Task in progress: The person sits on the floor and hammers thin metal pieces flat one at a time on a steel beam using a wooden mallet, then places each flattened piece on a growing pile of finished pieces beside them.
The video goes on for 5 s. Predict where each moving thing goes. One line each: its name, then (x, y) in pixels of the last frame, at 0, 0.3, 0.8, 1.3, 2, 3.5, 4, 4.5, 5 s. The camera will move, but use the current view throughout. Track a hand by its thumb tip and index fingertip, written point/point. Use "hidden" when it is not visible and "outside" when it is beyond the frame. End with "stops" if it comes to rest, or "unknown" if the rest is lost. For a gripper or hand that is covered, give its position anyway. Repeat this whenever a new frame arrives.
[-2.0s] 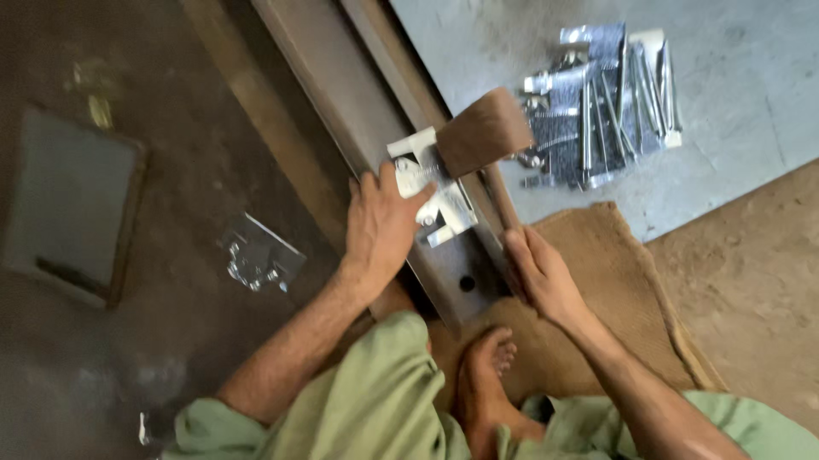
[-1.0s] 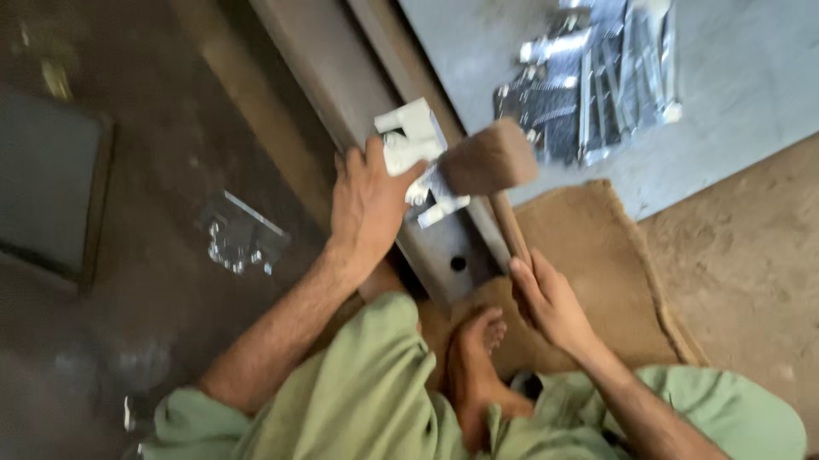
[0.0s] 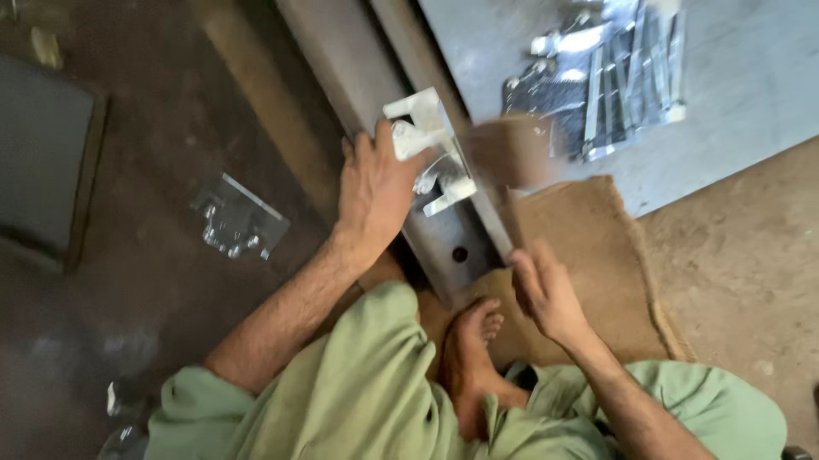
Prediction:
wooden mallet: (509, 169) (478, 131) (501, 177) (480, 134) (592, 265) (515, 64) (532, 144) (552, 186) (550, 120)
thin shiny metal piece: (429, 152) (425, 155) (360, 177) (326, 200) (224, 229) stops
thin shiny metal piece: hidden hidden hidden hidden (556, 100) (452, 158) (427, 164) stops
left hand: (405, 167)/(430, 147) (405, 165)/(429, 148) (380, 159)/(372, 157) (349, 184)/(333, 188) (306, 188)/(301, 165) (437, 180)/(443, 156) (408, 190)/(430, 160) (410, 196)/(431, 162) (414, 194)/(431, 160)
right hand: (522, 255)/(521, 273) (505, 232)/(504, 247) (520, 250)/(522, 272) (480, 235)/(481, 259) (599, 351)/(622, 352) (516, 186)/(515, 194) (525, 226)/(525, 253) (536, 258)/(536, 281) (533, 218)/(524, 246)

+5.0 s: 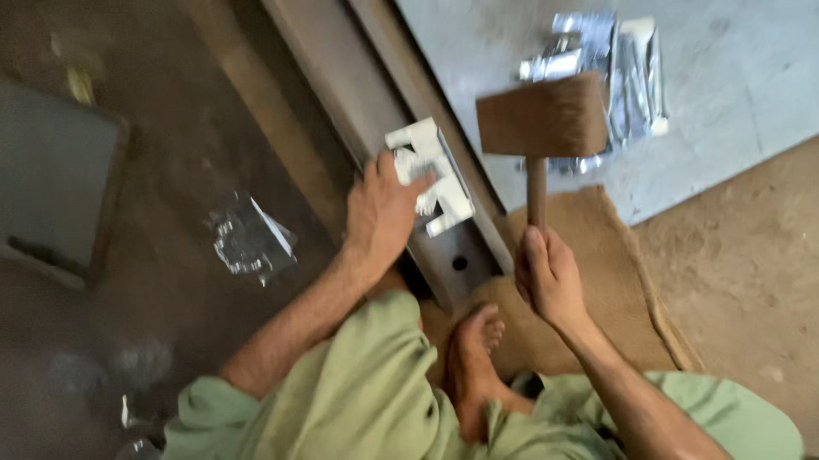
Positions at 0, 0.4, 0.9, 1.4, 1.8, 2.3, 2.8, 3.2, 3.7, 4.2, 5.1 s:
wooden mallet: (539, 135) (483, 133) (499, 188) (491, 154) (524, 132) (525, 188) (492, 134) (588, 238) (596, 294) (598, 293) (492, 121)
thin shiny metal piece: (430, 178) (432, 178) (432, 178) (432, 179) (432, 177) (433, 177) (435, 177) (322, 191) (254, 241) stops
thin shiny metal piece: hidden hidden hidden hidden hidden hidden hidden (541, 126) (541, 126) (552, 122) (457, 180)
left hand: (415, 209)/(431, 176) (416, 208)/(432, 177) (418, 194)/(431, 175) (413, 193)/(432, 175) (412, 191)/(432, 176) (412, 197)/(434, 173) (411, 193)/(434, 176) (324, 237)/(309, 194) (389, 177)/(388, 135) (517, 117)/(548, 60) (445, 212)/(457, 172)
right hand: (528, 228)/(522, 255) (504, 231)/(502, 252) (523, 275)/(520, 293) (516, 242)/(515, 265) (520, 239)/(510, 254) (529, 274)/(527, 293) (504, 239)/(505, 260) (600, 321)/(603, 328) (639, 378)/(662, 378) (628, 376)/(649, 386) (494, 210)/(504, 227)

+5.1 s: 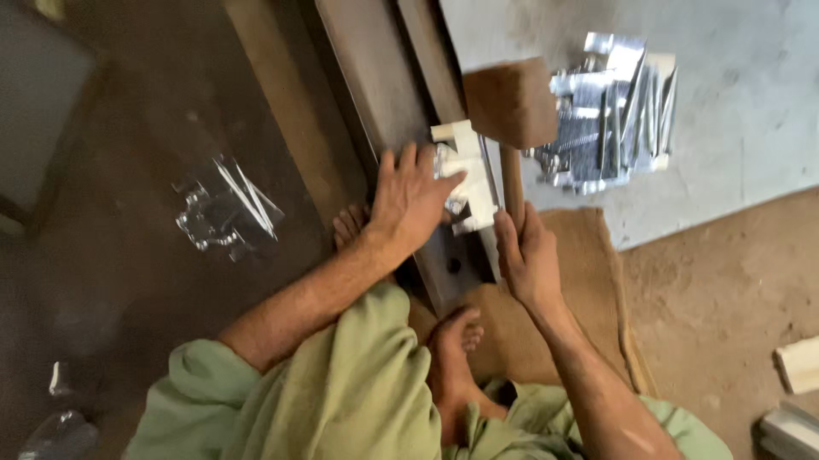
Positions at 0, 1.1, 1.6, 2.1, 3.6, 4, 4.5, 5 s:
wooden mallet: (509, 123) (512, 171) (518, 164) (498, 138) (550, 140) (507, 181) (506, 152) (551, 169)
thin shiny metal piece: (462, 178) (434, 166) (437, 167) (439, 167) (438, 169) (435, 170) (433, 170) (356, 180)
left hand: (444, 209)/(464, 169) (413, 183)/(437, 161) (416, 195)/(436, 163) (419, 180)/(438, 166) (424, 175)/(438, 165) (417, 178)/(436, 166) (427, 174)/(437, 160) (360, 181)/(350, 179)
right hand: (497, 214)/(502, 233) (521, 271)/(518, 294) (523, 263)/(514, 284) (519, 229)/(513, 252) (518, 233)/(505, 256) (522, 269)/(520, 293) (509, 246)/(508, 267) (521, 266)/(512, 280)

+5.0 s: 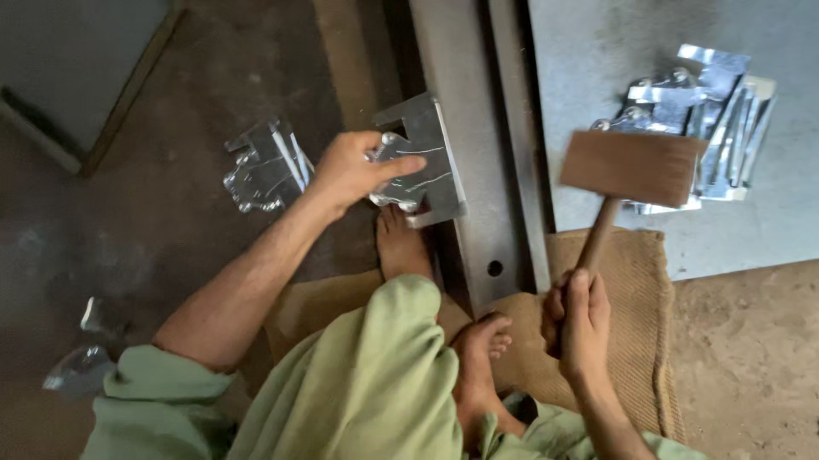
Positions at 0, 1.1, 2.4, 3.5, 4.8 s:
wooden mallet: (624, 183) (649, 339) (561, 104) (563, 128) (555, 149)
thin shiny metal piece: (420, 162) (270, 171) stops
thin shiny metal piece: hidden (664, 160) (517, 175) (500, 160) (503, 158)
left hand: (422, 165)/(409, 161) (438, 132)/(447, 108) (487, 211)/(511, 170) (461, 192)/(495, 164) (467, 194)/(491, 161)
right hand: (572, 280)/(558, 293) (653, 441)/(679, 450) (554, 213)/(551, 232) (562, 238)/(551, 255) (556, 250)/(555, 268)

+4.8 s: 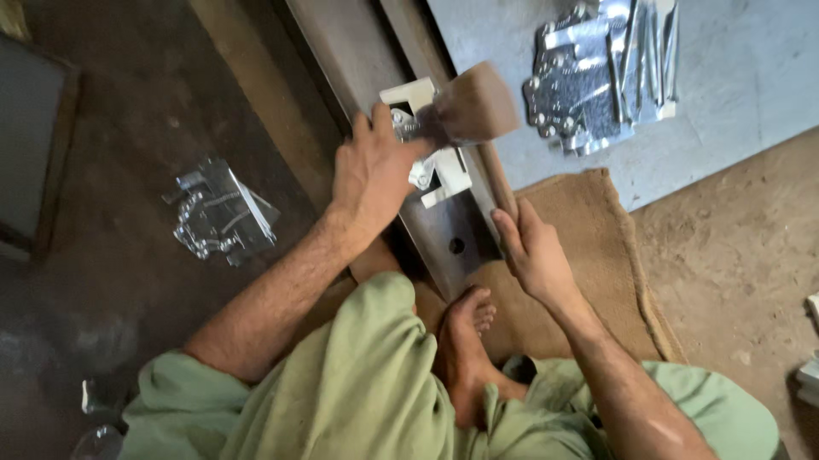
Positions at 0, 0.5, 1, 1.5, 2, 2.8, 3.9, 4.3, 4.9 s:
wooden mallet: (477, 120) (478, 104) (514, 168) (509, 116) (552, 115) (523, 134) (439, 125) outside (573, 60)
thin shiny metal piece: (426, 143) (426, 142) (427, 144) (426, 142) (426, 141) (422, 135) (334, 179) (222, 209) (213, 213)
thin shiny metal piece: hidden hidden hidden hidden hidden hidden (574, 79) (581, 81) (443, 151)
left hand: (410, 185)/(422, 147) (413, 178)/(430, 142) (414, 184)/(430, 142) (413, 181)/(430, 143) (415, 180)/(430, 144) (401, 170)/(424, 148) (308, 185)/(309, 173) (203, 251)/(225, 215) (431, 192)/(451, 130)
right hand: (505, 215)/(510, 232) (499, 204)/(506, 220) (520, 250)/(527, 266) (502, 205)/(508, 218) (520, 221)/(518, 238) (515, 239)/(518, 255) (467, 228)/(476, 241) (613, 106)/(658, 112) (495, 168)/(525, 169)

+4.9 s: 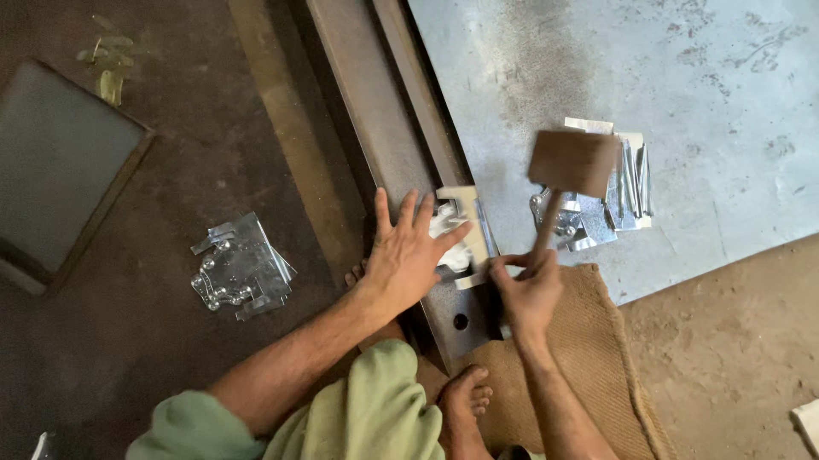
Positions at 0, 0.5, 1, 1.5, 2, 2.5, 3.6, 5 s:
wooden mallet: (568, 178) (480, 185) (476, 199) (492, 199) (516, 241) (495, 207) (498, 202) (528, 221)
thin shiny metal piece: (459, 236) (460, 239) (461, 244) (443, 223) stops
left hand: (445, 271)/(469, 221) (429, 254)/(457, 228) (437, 254)/(459, 226) (426, 241)/(442, 221) (430, 242)/(447, 219) (423, 261)/(441, 222) (425, 257)/(443, 224) (416, 236)/(442, 225)
right hand: (500, 256)/(527, 260) (492, 265)/(506, 273) (493, 279)/(510, 287) (511, 287)/(517, 305) (534, 324)/(531, 346) (517, 292)/(515, 307) (507, 299)/(507, 318) (522, 315)/(519, 334)

